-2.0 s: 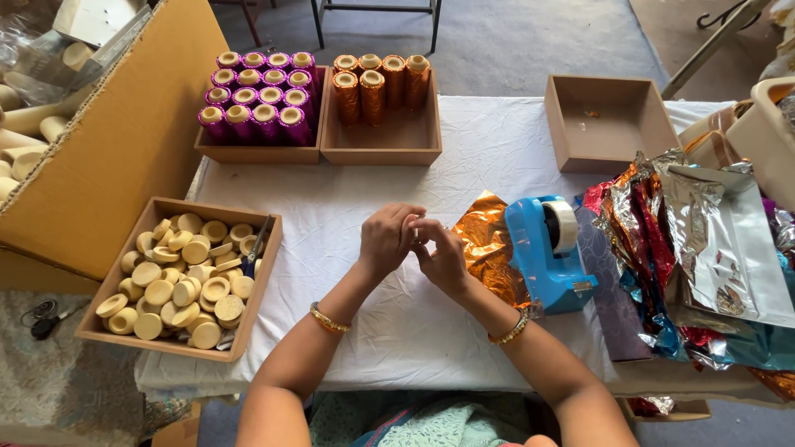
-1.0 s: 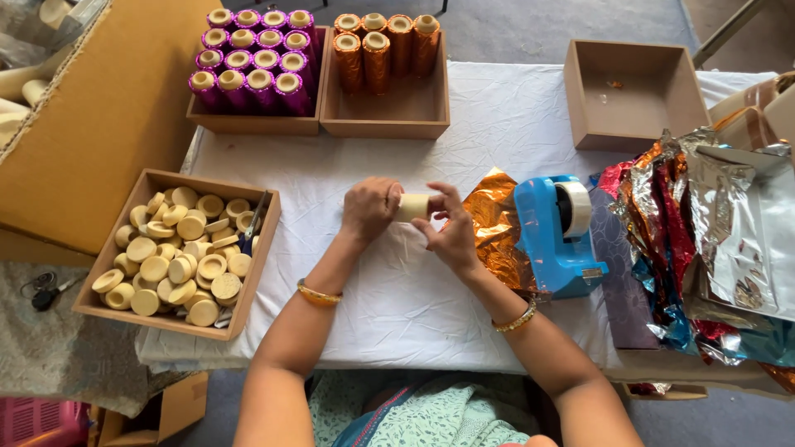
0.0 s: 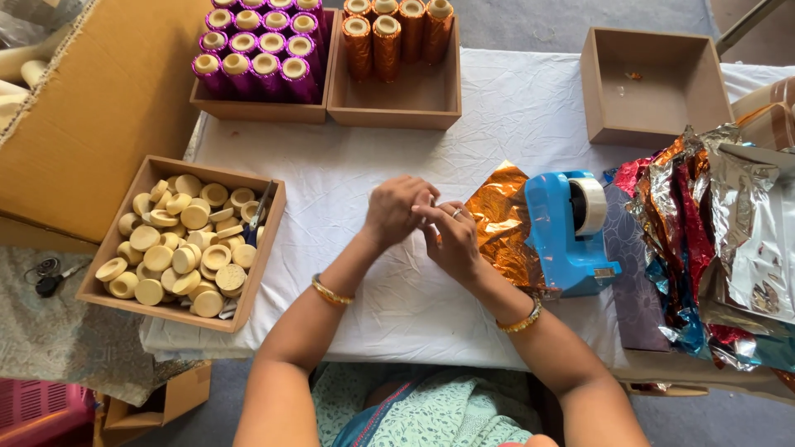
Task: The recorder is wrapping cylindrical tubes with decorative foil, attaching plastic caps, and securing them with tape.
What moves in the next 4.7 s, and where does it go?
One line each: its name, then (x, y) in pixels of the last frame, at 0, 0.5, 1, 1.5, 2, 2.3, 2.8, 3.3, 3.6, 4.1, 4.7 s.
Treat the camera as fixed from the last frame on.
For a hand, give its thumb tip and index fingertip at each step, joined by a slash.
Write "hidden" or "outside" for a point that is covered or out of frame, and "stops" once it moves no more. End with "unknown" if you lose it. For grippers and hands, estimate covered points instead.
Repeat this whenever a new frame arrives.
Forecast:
cream cylindrical tube: (422, 209) (426, 212) (414, 201) (405, 198) (416, 202) (408, 198) (408, 198) (416, 205) (409, 196) (416, 205) (423, 209)
left hand: (429, 189)/(429, 200) (436, 192)/(431, 203) (413, 179)/(409, 187) (402, 173)/(400, 184) (419, 185)/(415, 199) (402, 173)/(401, 186) (408, 171)/(407, 183) (429, 196)/(423, 199) (402, 173)/(401, 184) (421, 177)/(417, 187) (428, 193)/(426, 201)
right hand: (424, 223)/(417, 207) (416, 223)/(423, 203) (424, 215)/(440, 180) (412, 220)/(426, 184) (417, 218)/(403, 204) (421, 215)/(432, 184) (426, 219)/(421, 192) (416, 219)/(409, 205) (422, 211)/(439, 179) (420, 224)/(419, 198) (414, 225)/(411, 217)

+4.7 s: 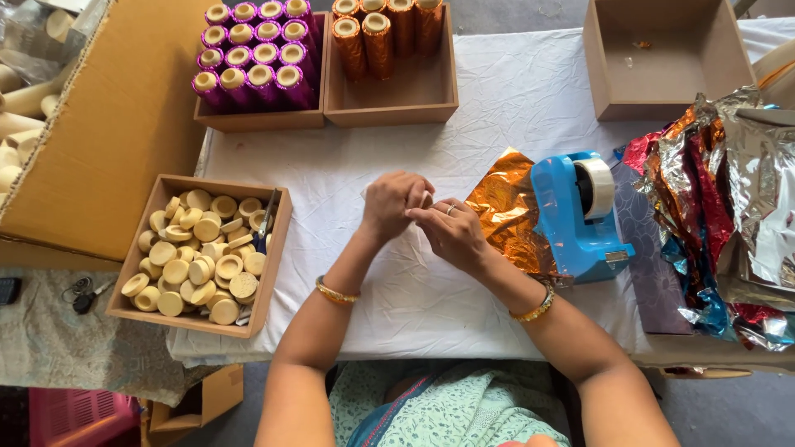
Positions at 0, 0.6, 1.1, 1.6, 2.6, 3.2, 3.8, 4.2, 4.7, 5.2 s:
cream cylindrical tube: (422, 204) (427, 207) (416, 197) (406, 196) (421, 201) (423, 196) (438, 186) (433, 200) (421, 214) (424, 211)
small white sandpaper piece: (368, 191) (376, 199) (356, 192) hidden hidden hidden (409, 189) (423, 190) (408, 188) (411, 184)
left hand: (426, 187)/(426, 195) (436, 193)/(437, 202) (412, 177)/(409, 185) (401, 169)/(406, 185) (416, 181)/(424, 188) (408, 172)/(421, 186) (395, 165)/(411, 172) (416, 181)/(420, 168) (401, 175)/(402, 167) (404, 182)/(407, 177)
right hand: (415, 220)/(411, 213) (422, 224)/(410, 208) (425, 208)/(436, 170) (430, 212)/(422, 181) (430, 215)/(431, 197) (415, 219)/(434, 175) (433, 199)/(444, 164) (423, 213)/(427, 172) (404, 234)/(414, 183) (413, 225)/(417, 179)

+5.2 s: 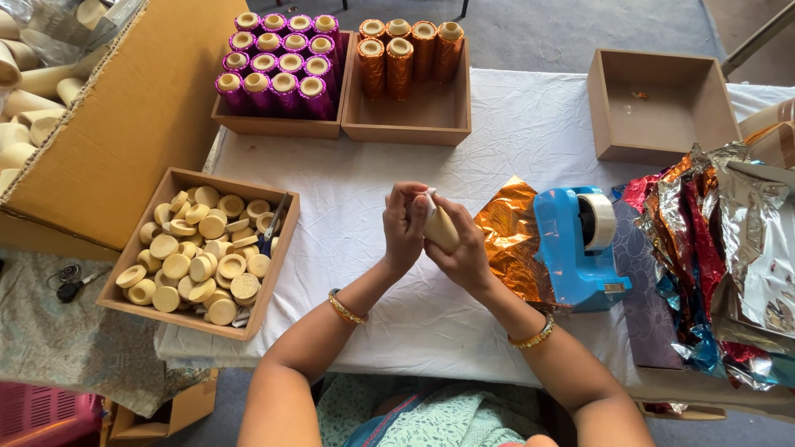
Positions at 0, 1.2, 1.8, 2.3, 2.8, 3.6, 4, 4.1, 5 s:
left hand: (423, 196)/(425, 191) (410, 186)/(418, 186) stops
right hand: (425, 239)/(436, 195) (442, 239)/(428, 207) (437, 242)/(426, 213) (437, 245)/(424, 213) (431, 248)/(425, 212) (418, 255)/(430, 208) (436, 241)/(427, 214) (418, 254)/(431, 208) (440, 239)/(423, 214)

